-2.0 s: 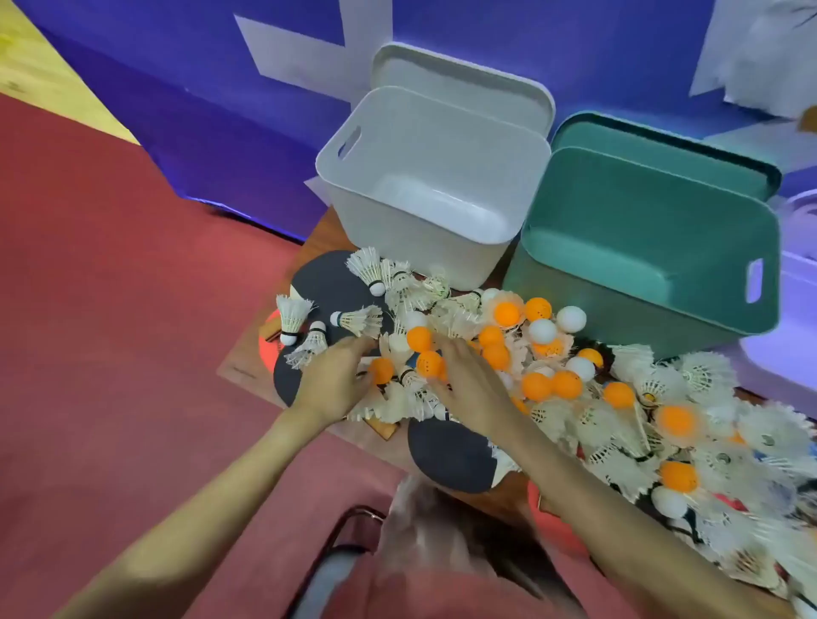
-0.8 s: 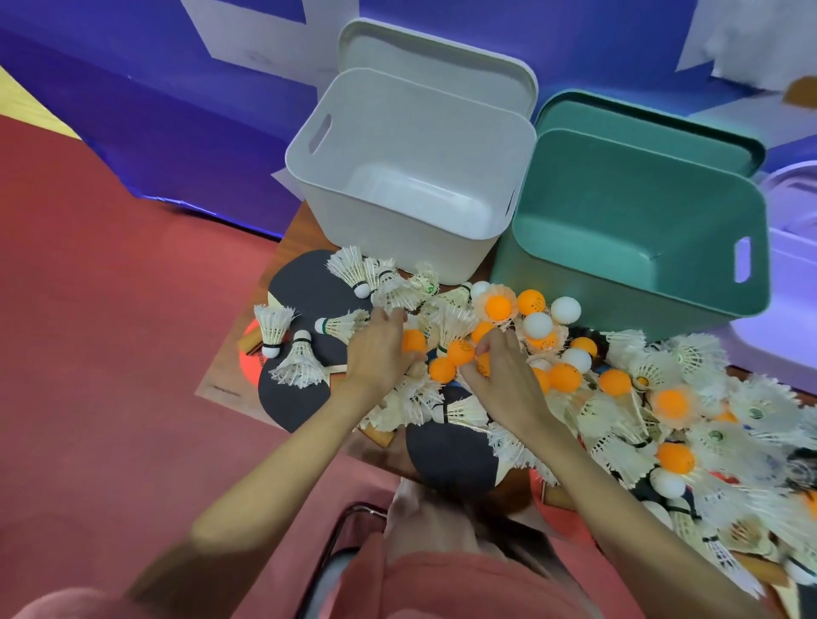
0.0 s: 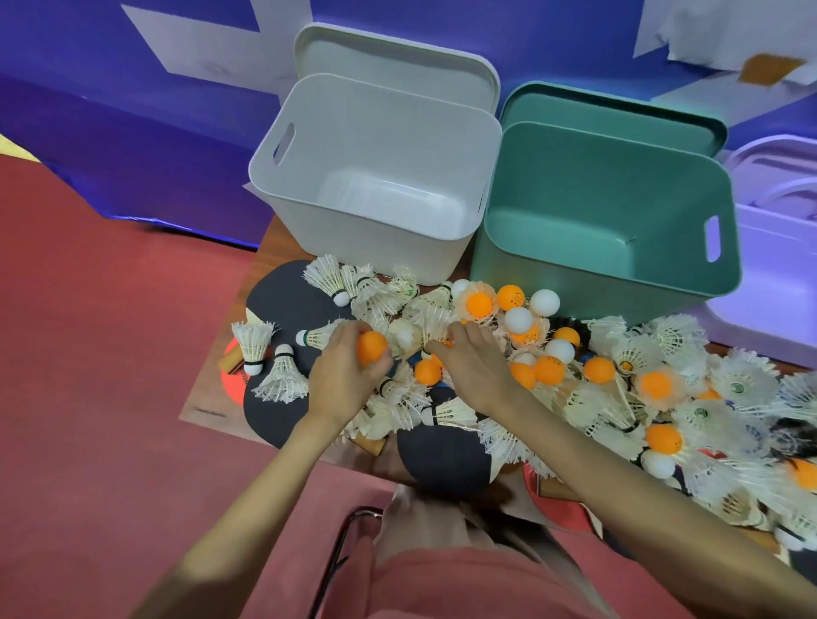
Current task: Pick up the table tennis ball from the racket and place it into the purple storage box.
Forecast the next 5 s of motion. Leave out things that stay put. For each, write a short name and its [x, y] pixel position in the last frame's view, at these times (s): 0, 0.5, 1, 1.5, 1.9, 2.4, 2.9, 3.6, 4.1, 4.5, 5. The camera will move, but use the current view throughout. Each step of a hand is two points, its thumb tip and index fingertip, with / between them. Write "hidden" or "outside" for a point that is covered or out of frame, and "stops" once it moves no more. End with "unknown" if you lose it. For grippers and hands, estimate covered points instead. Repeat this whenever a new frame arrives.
orange table tennis ball: [371, 346] [419, 337] [756, 347] hidden hidden hidden hidden hidden hidden hidden hidden
orange table tennis ball: [448, 342] [505, 332] outside [779, 298] [755, 309] hidden hidden hidden hidden hidden hidden
white table tennis ball: hidden [482, 379] [482, 379] [482, 379] [482, 379] [482, 379] [482, 379] [473, 377] [533, 411] [534, 395] hidden
left hand: [389, 349]/[372, 335] [438, 340]/[427, 321] [780, 361]/[766, 329] [741, 283]/[744, 274] [708, 300]/[710, 288] [730, 364]/[742, 326] [480, 373]/[482, 343] [379, 340]/[392, 335] [402, 339]/[397, 330] [404, 347]/[390, 325] [429, 351]/[416, 340]
right hand: [476, 387]/[445, 358] [510, 348]/[503, 315] outside [774, 298]/[783, 288] [760, 315]/[760, 298] [784, 339]/[810, 310] [553, 386]/[571, 340] [485, 393]/[476, 366] [519, 405]/[532, 400] [493, 427]/[517, 397] [499, 400]/[528, 393]

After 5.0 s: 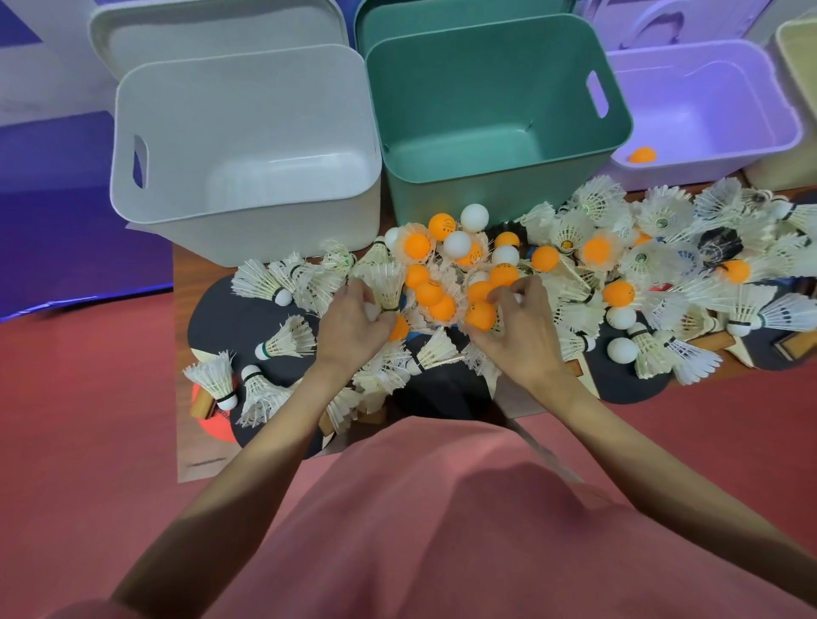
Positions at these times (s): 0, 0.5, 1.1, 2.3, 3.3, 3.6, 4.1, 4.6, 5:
orange table tennis ball: [397, 328] [406, 322] [494, 286] [615, 152] hidden hidden hidden hidden hidden
orange table tennis ball: [480, 316] [505, 308] [605, 273] [664, 152] hidden hidden hidden hidden hidden
left hand: [388, 310]/[372, 304] [410, 323]/[391, 318] [516, 300]/[497, 275] [622, 146]/[624, 133] [550, 269]/[540, 241] [437, 303]/[424, 277] [441, 306]/[430, 277] [425, 297]/[415, 276] [445, 299]/[441, 285]
right hand: [469, 324]/[492, 307] [493, 318]/[515, 295] [594, 280]/[617, 261] [672, 146]/[671, 138] [601, 250]/[593, 219] [518, 289]/[501, 258] [514, 292]/[485, 267] [484, 300]/[492, 275] [482, 306]/[487, 282]

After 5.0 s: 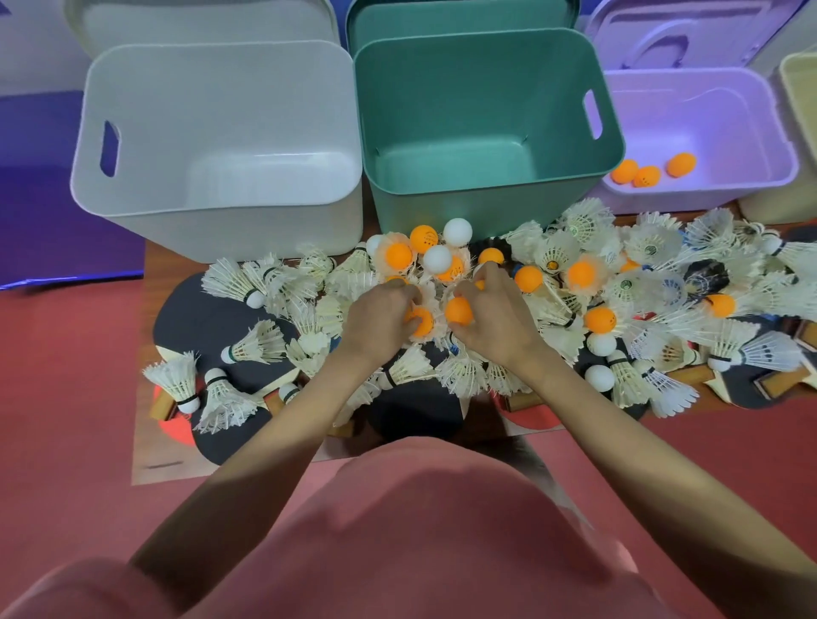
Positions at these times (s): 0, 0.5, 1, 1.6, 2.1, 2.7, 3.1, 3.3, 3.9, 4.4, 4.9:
orange table tennis ball: [458, 310] [509, 307] [615, 278] [729, 132] [638, 162] hidden hidden hidden hidden hidden hidden
orange table tennis ball: [480, 285] [545, 290] [651, 274] [754, 132] hidden hidden hidden hidden hidden hidden hidden
orange table tennis ball: [419, 322] [425, 322] [522, 278] [646, 141] hidden hidden hidden hidden hidden hidden hidden
orange table tennis ball: [396, 285] [396, 285] [396, 285] [396, 285] [396, 285] [396, 285] [396, 285] [396, 285] [395, 288] [401, 289] [386, 261]
left hand: [419, 315]/[417, 299] [423, 320]/[421, 312] [538, 297]/[536, 260] [662, 148]/[656, 124] [596, 145]/[600, 132] [646, 125]/[653, 93] [489, 265]/[488, 246] [411, 283]/[407, 270] [381, 294]/[390, 272] [394, 290]/[405, 273] [400, 264]/[391, 251]
right hand: [458, 325]/[465, 300] [500, 321]/[511, 290] [608, 287]/[627, 265] [730, 126]/[743, 126] [643, 157]/[653, 149] [670, 173]/[681, 144] [554, 268]/[554, 241] [487, 293]/[481, 259] [437, 277]/[444, 247] [485, 252]/[483, 259] [446, 234]/[475, 231]

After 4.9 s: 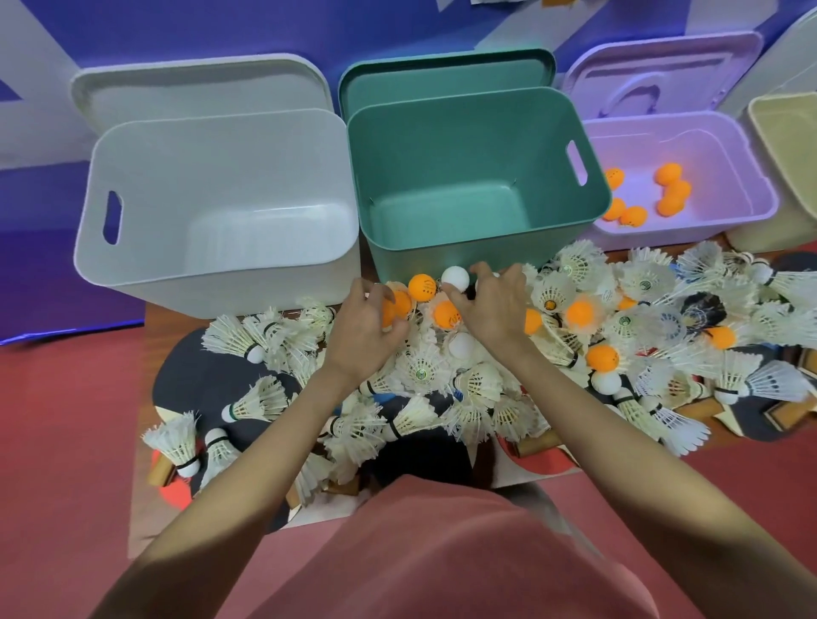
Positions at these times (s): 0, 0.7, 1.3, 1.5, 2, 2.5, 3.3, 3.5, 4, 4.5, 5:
orange table tennis ball: [423, 287] [422, 286] [675, 192] [647, 172] hidden hidden hidden hidden hidden hidden hidden
white table tennis ball: [456, 279] [549, 287] [744, 202] [710, 179] hidden hidden hidden hidden hidden hidden hidden
orange table tennis ball: [400, 303] [400, 303] [400, 303] [400, 303] [400, 303] [400, 303] [401, 301] [401, 300] [403, 301] [433, 325] [467, 318]
orange table tennis ball: [446, 314] [446, 314] [446, 314] [446, 314] [446, 314] [446, 314] [445, 314] [445, 313] [499, 291] [511, 315] [549, 316]
left hand: [400, 315]/[390, 302] [441, 281]/[417, 288] [698, 196]/[670, 177] [649, 177]/[636, 154] [617, 202]/[609, 178] [593, 281]/[594, 260] [402, 312]/[395, 291] [396, 310]/[391, 294] [414, 313]/[394, 294] [446, 326]/[438, 326] [448, 353]/[453, 349]
right hand: [444, 283]/[472, 277] [542, 293]/[562, 280] [743, 201]/[746, 205] [708, 182]/[723, 177] [656, 205]/[668, 192] [632, 270]/[637, 237] [447, 312]/[458, 299] [445, 316]/[458, 305] [490, 302]/[504, 277] [498, 318]/[491, 298] [496, 323]/[486, 301]

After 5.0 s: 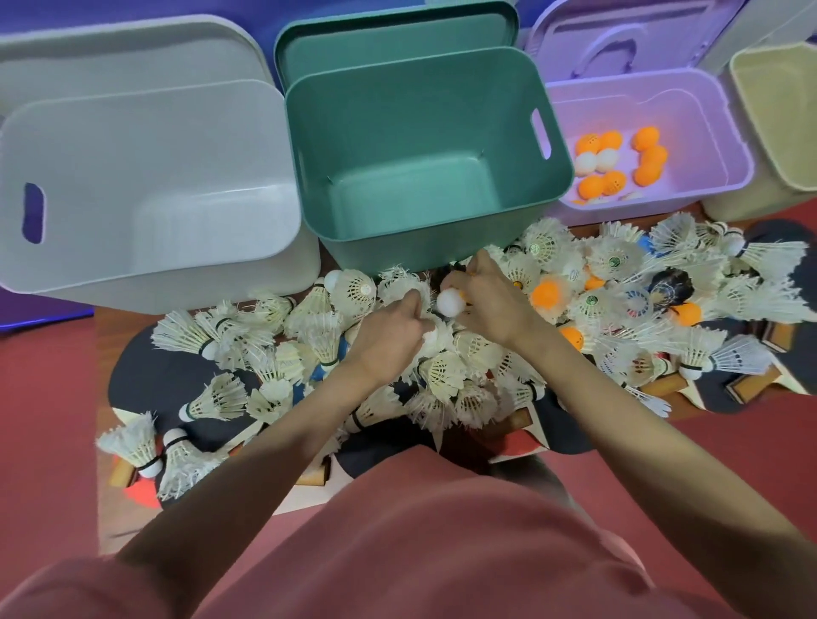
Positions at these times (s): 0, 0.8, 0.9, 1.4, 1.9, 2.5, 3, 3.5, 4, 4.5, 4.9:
orange table tennis ball: [425, 309] [489, 296] [498, 295] hidden hidden hidden hidden hidden hidden hidden hidden
orange table tennis ball: [512, 301] [579, 302] [602, 289] hidden hidden hidden hidden hidden hidden hidden hidden
white table tennis ball: [449, 303] [569, 297] [598, 275] [679, 149] hidden hidden hidden hidden hidden hidden hidden
white table tennis ball: [437, 327] [462, 317] [509, 296] [605, 166] hidden hidden hidden hidden hidden hidden hidden
orange table tennis ball: [492, 306] [492, 306] [492, 306] [492, 306] [492, 306] [492, 305] [487, 301] [450, 301] hidden hidden hidden
orange table tennis ball: [450, 284] [450, 284] [450, 284] [450, 284] [450, 284] [450, 284] [450, 284] [450, 284] [456, 283] [468, 281] [479, 278]
orange table tennis ball: [569, 337] [569, 337] [569, 337] [569, 337] [569, 337] [570, 339] [555, 339] [584, 334] [591, 344] [583, 333] [654, 289]
white table tennis ball: [571, 363] [571, 363] [571, 363] [571, 363] [571, 363] [571, 363] [571, 363] [571, 363] [571, 363] [567, 361] [607, 306]
left hand: [408, 343]/[414, 339] [468, 333]/[457, 306] [522, 319]/[509, 281] [604, 182]/[601, 143] [617, 176]/[611, 151] [509, 317]/[498, 303] [502, 311]/[488, 296] [480, 309]/[460, 293] [438, 284]/[443, 296] [448, 280]/[452, 281] [492, 289]/[477, 267]
right hand: [456, 311]/[446, 288] [550, 309]/[561, 280] [578, 288]/[593, 262] [666, 158]/[681, 137] [652, 168]/[653, 145] [594, 346]/[581, 319] [591, 352]/[564, 326] [586, 348]/[590, 322] [589, 379]/[584, 363] [597, 380]/[591, 365] [609, 320]/[626, 297]

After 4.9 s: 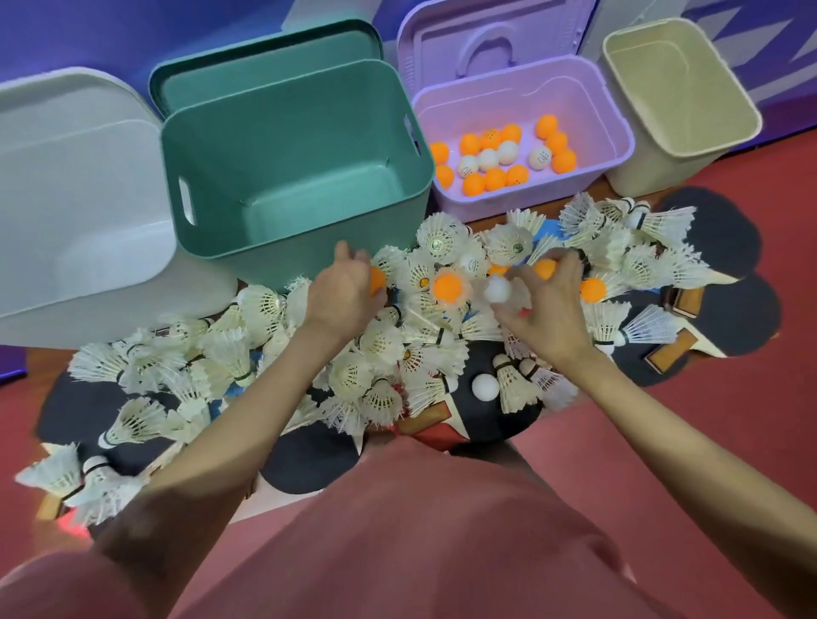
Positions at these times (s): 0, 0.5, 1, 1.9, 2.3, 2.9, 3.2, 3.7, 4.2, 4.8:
orange table tennis ball: [375, 278] [488, 163] hidden hidden hidden hidden hidden hidden hidden hidden
orange table tennis ball: [545, 268] [604, 122] hidden hidden hidden hidden hidden hidden hidden hidden
white table tennis ball: [497, 290] [557, 137] hidden hidden hidden hidden hidden hidden hidden hidden
orange table tennis ball: [447, 287] [447, 287] [447, 287] [451, 286] [451, 282] [457, 328] [461, 333] [467, 342] [474, 350] hidden
white table tennis ball: [485, 387] [485, 387] [485, 387] [485, 387] [485, 387] [485, 387] [486, 385] [486, 387] [493, 364] [482, 171]
white table tennis ball: hidden hidden hidden [468, 261] [528, 257] [556, 291] [549, 277] [541, 252] [534, 227] [546, 163]
orange table tennis ball: [498, 269] [498, 269] [498, 269] [498, 269] [498, 269] [498, 269] [498, 269] [501, 262] [515, 234] [532, 163]
left hand: [377, 286]/[363, 267] [496, 175]/[482, 145] [463, 166]/[459, 155] [446, 297]/[443, 281] [449, 304]/[439, 294] [475, 336]/[460, 317] [492, 385]/[475, 371] [488, 383]/[476, 363] [500, 368]/[493, 346] [479, 176]/[468, 159]
right hand: [495, 303]/[511, 279] [554, 143]/[573, 133] [536, 160]/[543, 144] [479, 266]/[469, 246] [521, 271]/[527, 233] [548, 295]/[543, 291] [543, 274]/[529, 268] [509, 271]/[502, 254] [510, 245]/[520, 229] [529, 171]/[543, 157]

